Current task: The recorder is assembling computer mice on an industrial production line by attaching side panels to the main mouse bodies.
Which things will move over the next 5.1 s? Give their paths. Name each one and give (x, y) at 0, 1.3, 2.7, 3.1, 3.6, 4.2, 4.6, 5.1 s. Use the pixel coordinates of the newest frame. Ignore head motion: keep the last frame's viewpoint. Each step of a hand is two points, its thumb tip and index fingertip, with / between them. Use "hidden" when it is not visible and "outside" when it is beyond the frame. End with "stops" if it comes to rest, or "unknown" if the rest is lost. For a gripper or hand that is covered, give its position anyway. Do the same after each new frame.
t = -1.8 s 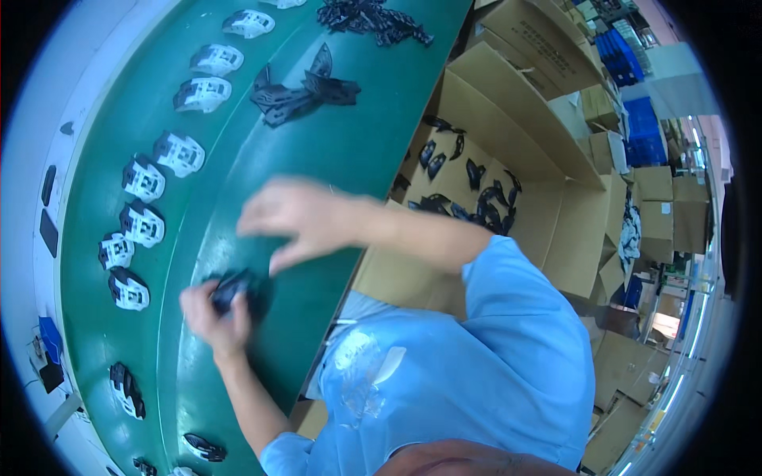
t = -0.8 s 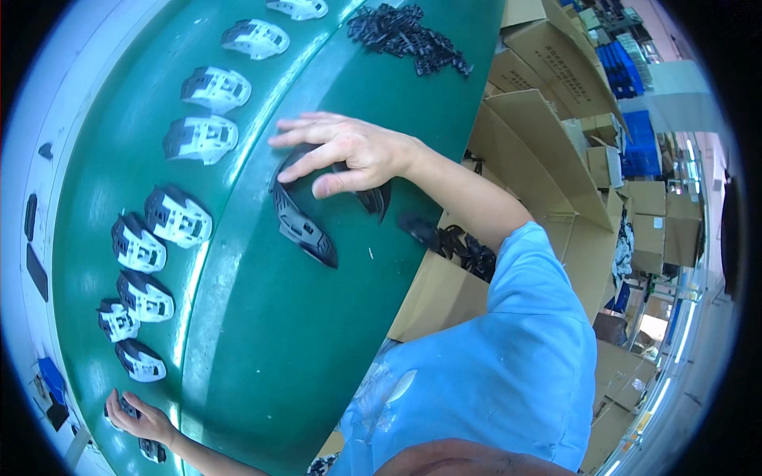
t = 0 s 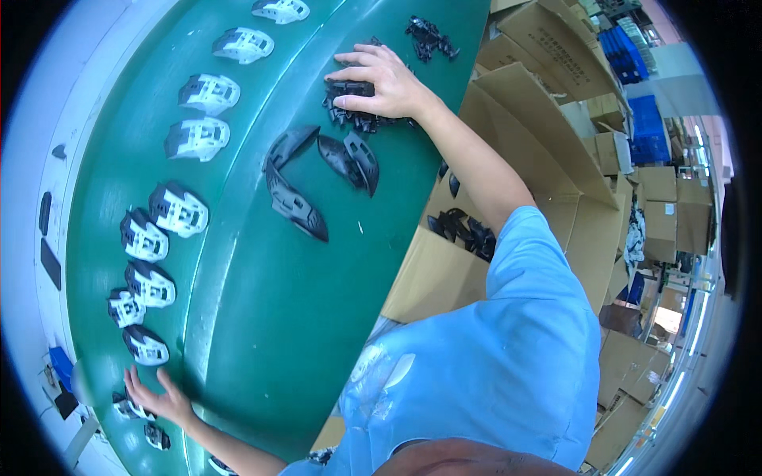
stack of black and white mouse bodies: (145, 345) (193, 342) (131, 299) (128, 283) (140, 268) (168, 339) (281, 429) (322, 447)
small black button piece: hidden hidden (179, 318) (162, 297) (154, 279) (193, 339) (225, 377) (268, 418)
left hand: (154, 367)/(130, 365) (198, 355)/(155, 354) (121, 294)/(103, 312) (138, 298)/(107, 308) (129, 283)/(121, 299) (170, 431)/(152, 381) outside outside/(311, 470)
right hand: (340, 106)/(333, 76) (328, 119)/(329, 107) (173, 316)/(171, 308) (160, 301)/(157, 293) (140, 272)/(140, 271) (174, 368)/(169, 360) outside (267, 419)/(261, 414)

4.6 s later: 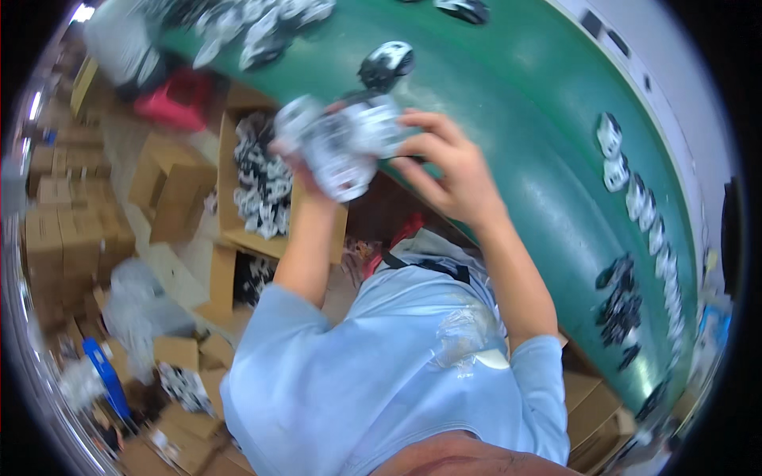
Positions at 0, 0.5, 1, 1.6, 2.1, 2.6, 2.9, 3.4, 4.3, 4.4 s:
stack of black and white mouse bodies: (339, 143) (256, 175) hidden hidden hidden hidden hidden hidden hidden hidden
black and white mouse body: (610, 133) (610, 133) (610, 133) (578, 139) (579, 191) (576, 198) (580, 194) (573, 197) (593, 191) (586, 191)
small black button piece: (543, 161) (504, 181) (567, 198) (578, 204) (570, 207) (565, 211) (571, 206) (545, 197) (566, 189) (561, 193)
curved black side panel: (623, 262) (623, 262) (623, 262) (623, 262) (623, 262) (623, 262) (623, 262) (623, 262) (588, 216) (583, 213)
left hand: (274, 143)/(331, 103) (216, 140)/(226, 150) (558, 108)/(600, 110) (580, 143)/(567, 136) (577, 200)/(567, 176) (570, 211)/(568, 184) (577, 199)/(566, 179) (562, 193)/(561, 188) (581, 170)/(587, 194) (576, 171)/(582, 195)
right hand: (400, 164)/(404, 152) (508, 181)/(508, 176) (575, 200)/(576, 196) (584, 209)/(586, 205) (574, 208)/(579, 215) (566, 216)/(573, 220) (577, 211)/(582, 213) (602, 241)/(614, 240) (574, 227)/(586, 221) (571, 228)/(583, 220)

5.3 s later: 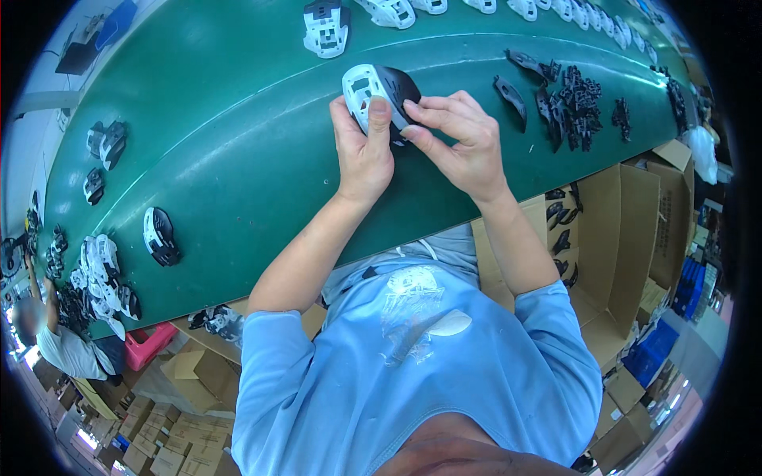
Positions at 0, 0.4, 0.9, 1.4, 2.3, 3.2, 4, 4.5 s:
black and white mouse body: (379, 101) (395, 142) (426, 144) (215, 62) (217, 80) stops
black and white mouse body: (326, 27) (326, 27) (326, 27) (326, 27) (354, 91) (405, 95) (420, 116) (420, 119)
small black button piece: hidden hidden hidden hidden (488, 108) (406, 123) (380, 137) (379, 142)
curved black side panel: (402, 95) (445, 95) hidden hidden hidden hidden hidden hidden
curved black side panel: (511, 102) (511, 102) (511, 102) (511, 102) (511, 102) (511, 102) (502, 87) (440, 116)
left hand: (377, 99)/(367, 95) (437, 137)/(395, 101) (442, 149)/(417, 129) (232, 54)/(193, 44) (351, 68)/(310, 29) (388, 92)/(383, 66) (394, 109)/(419, 91) (391, 111)/(414, 100)
right hand: (408, 134)/(408, 104) (433, 145)/(449, 97) (422, 166)/(432, 124) (562, 104)/(562, 96) (496, 109)/(495, 101) (417, 120)/(417, 113) (490, 86)/(496, 67) (450, 123)/(456, 114)

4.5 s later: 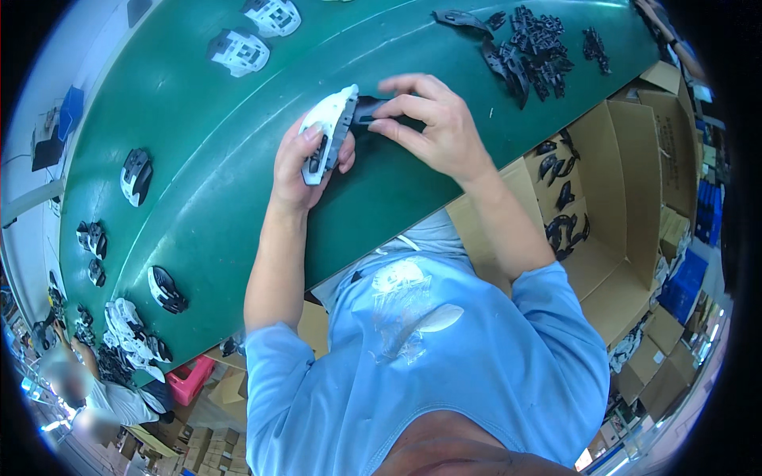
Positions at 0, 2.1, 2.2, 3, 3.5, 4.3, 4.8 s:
black and white mouse body: (329, 133) (359, 129) (365, 126) (155, 175) stops
black and white mouse body: (238, 51) (238, 51) (238, 51) (213, 90) (227, 96) (349, 148) (355, 150)
small black button piece: hidden hidden hidden (501, 14) (413, 126) (349, 175) (349, 184)
curved black side panel: (371, 111) (371, 145) (379, 141) hidden hidden hidden hidden
curved black side panel: (462, 21) (462, 21) (462, 21) (462, 21) (462, 21) (462, 21) (408, 44)
left hand: (313, 126)/(344, 101) (379, 122)/(358, 103) (381, 121)/(359, 104) (220, 100)/(213, 59) (254, 84)/(232, 67) (353, 149)/(344, 112) (349, 162)/(372, 98)
right hand: (386, 114)/(390, 102) (365, 159)/(370, 106) (366, 159)/(371, 107) (510, 15)/(510, 9) (421, 119)/(422, 106) (378, 135)/(381, 118) (413, 41)/(415, 31)

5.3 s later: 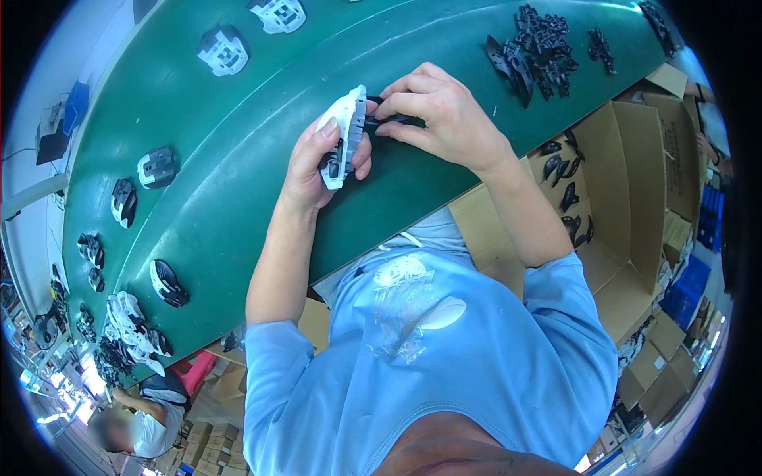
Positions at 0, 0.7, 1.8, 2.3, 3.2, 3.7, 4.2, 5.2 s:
black and white mouse body: (343, 136) (320, 111) (346, 112) (360, 129) (156, 169) stops
black and white mouse body: (223, 50) (223, 50) (223, 50) (223, 50) (223, 50) (214, 87) (337, 105) (348, 127)
small black button piece: (332, 162) (351, 120) hidden hidden hidden hidden hidden hidden
small black button piece: hidden hidden hidden hidden hidden (472, 108) (357, 127) (356, 121)
curved black side panel: (387, 112) (352, 94) (362, 94) (374, 141) hidden hidden hidden hidden
curved black side panel: hidden hidden hidden hidden (493, 61) (493, 61) (493, 61) (456, 92)
left hand: (329, 120)/(371, 101) (290, 100)/(323, 85) (326, 138)/(315, 105) (381, 122)/(357, 104) (176, 119)/(158, 89) (226, 97)/(209, 68) (351, 115)/(328, 89) (349, 129)/(359, 95)
right hand: (392, 128)/(387, 112) (368, 129)/(363, 98) (362, 151)/(366, 90) (364, 159)/(370, 111) (526, 29)/(524, 17) (479, 101)/(475, 87) (358, 128)/(362, 118) (472, 108)/(470, 91)

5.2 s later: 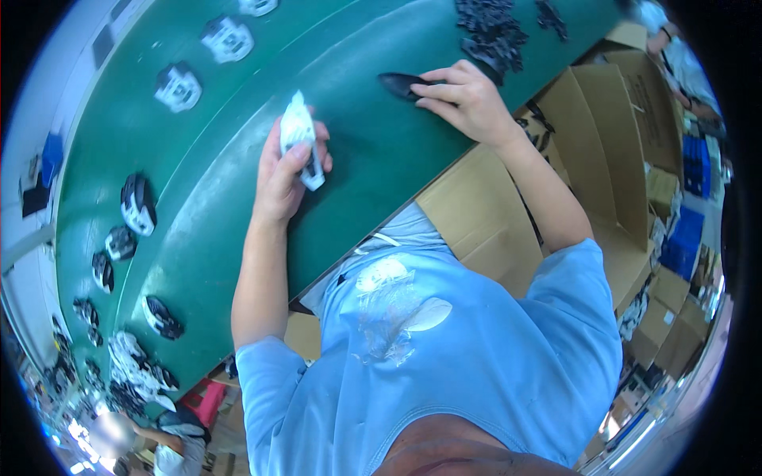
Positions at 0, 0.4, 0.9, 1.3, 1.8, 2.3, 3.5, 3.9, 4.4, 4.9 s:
black and white mouse body: (301, 140) (283, 128) (275, 125) (326, 131) (353, 132) (151, 160) (136, 191) stops
black and white mouse body: (177, 87) (177, 87) (177, 87) (177, 87) (177, 87) (177, 87) (271, 120) (307, 116) (330, 151) (303, 113)
small black button piece: hidden hidden hidden hidden hidden hidden (438, 76) (325, 132) (327, 180) hidden
curved black side panel: (407, 87) (304, 107) (304, 106) (341, 132) (349, 145) hidden hidden hidden hidden hidden
curved black side panel: hidden hidden hidden hidden hidden hidden hidden hidden (483, 56) (353, 107)
left hand: (303, 142)/(312, 107) (262, 122)/(280, 106) (280, 119)/(281, 109) (311, 126)/(267, 97) (347, 132)/(318, 117) (184, 151)/(145, 152) (246, 120)/(256, 107) (324, 124)/(298, 102) (329, 170)/(333, 125) (288, 118)/(338, 79)
right hand: (426, 100)/(422, 83) (331, 134)/(321, 111) (326, 149)/(313, 115) (337, 156)/(327, 106) (333, 167)/(334, 121) (531, 38)/(530, 30) (449, 68)/(441, 58) (330, 130)/(331, 127) (479, 69)/(484, 56) (377, 94)/(373, 90)

